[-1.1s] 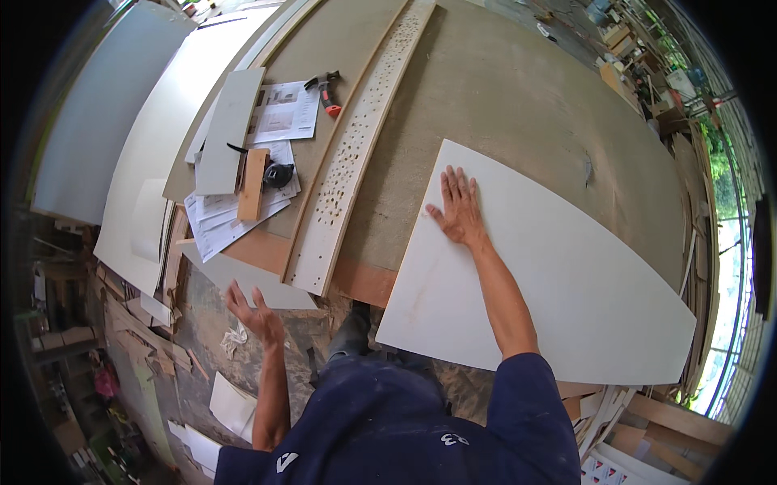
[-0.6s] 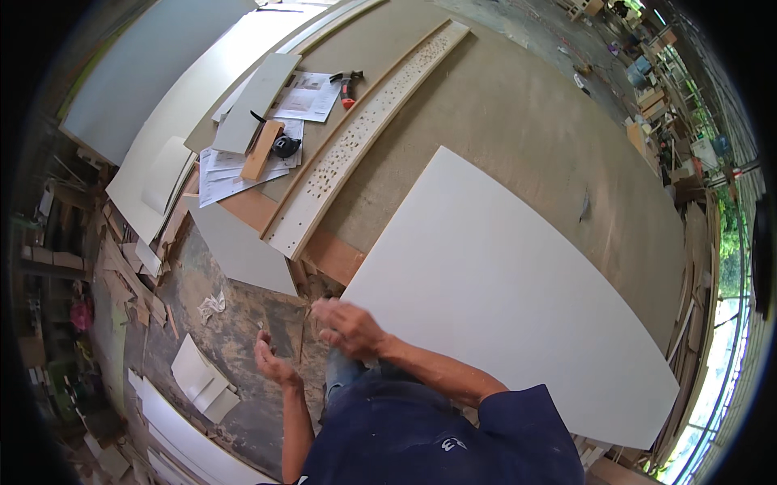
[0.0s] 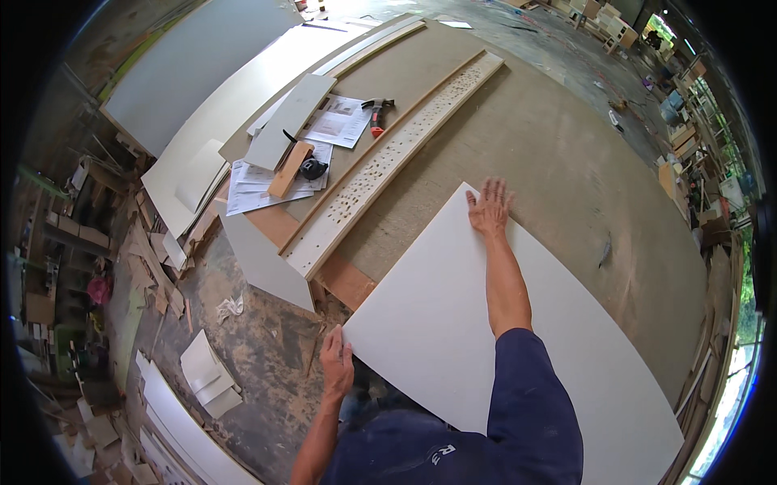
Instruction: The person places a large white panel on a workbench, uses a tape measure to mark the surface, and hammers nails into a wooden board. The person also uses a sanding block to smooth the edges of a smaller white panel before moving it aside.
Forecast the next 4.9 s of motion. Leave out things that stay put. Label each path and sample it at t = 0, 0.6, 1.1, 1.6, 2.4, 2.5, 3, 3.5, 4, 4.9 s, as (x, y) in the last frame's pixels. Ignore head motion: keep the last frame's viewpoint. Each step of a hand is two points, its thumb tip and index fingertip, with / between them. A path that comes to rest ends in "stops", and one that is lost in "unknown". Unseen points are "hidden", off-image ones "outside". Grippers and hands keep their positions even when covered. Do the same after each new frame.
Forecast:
large white panel: (516, 339) (516, 339) (516, 339) (516, 339) (516, 339) (516, 339) (516, 339) (520, 333) (523, 335) (526, 364)
left hand: (348, 344)/(339, 327) (313, 336)/(324, 336) (330, 320)/(332, 314) (351, 329)/(339, 310) (335, 320)/(342, 327) (337, 320)/(344, 329) (346, 317)/(354, 330) (361, 326)/(358, 337) (358, 326)/(357, 338) (357, 350)/(369, 342)
right hand: (463, 195)/(482, 178) (356, 346)/(361, 308) (416, 249)/(438, 225) (538, 478)/outside (475, 377)/(509, 375) (505, 418)/(528, 428) (487, 466)/(477, 453) (498, 458)/(494, 442) (516, 456)/(511, 441) (574, 464)/(568, 451)

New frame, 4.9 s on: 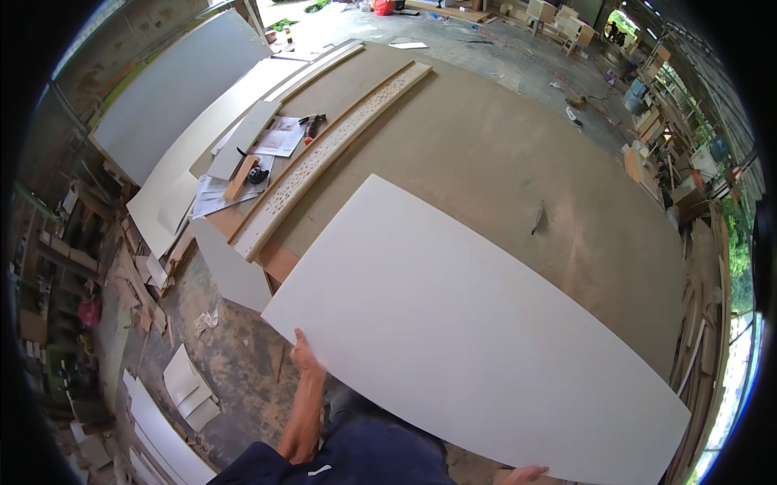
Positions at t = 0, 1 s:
left hand: (297, 328)/(311, 324) (280, 329)/(290, 322)
right hand: (554, 453)/(545, 439) (527, 461)/(523, 446)

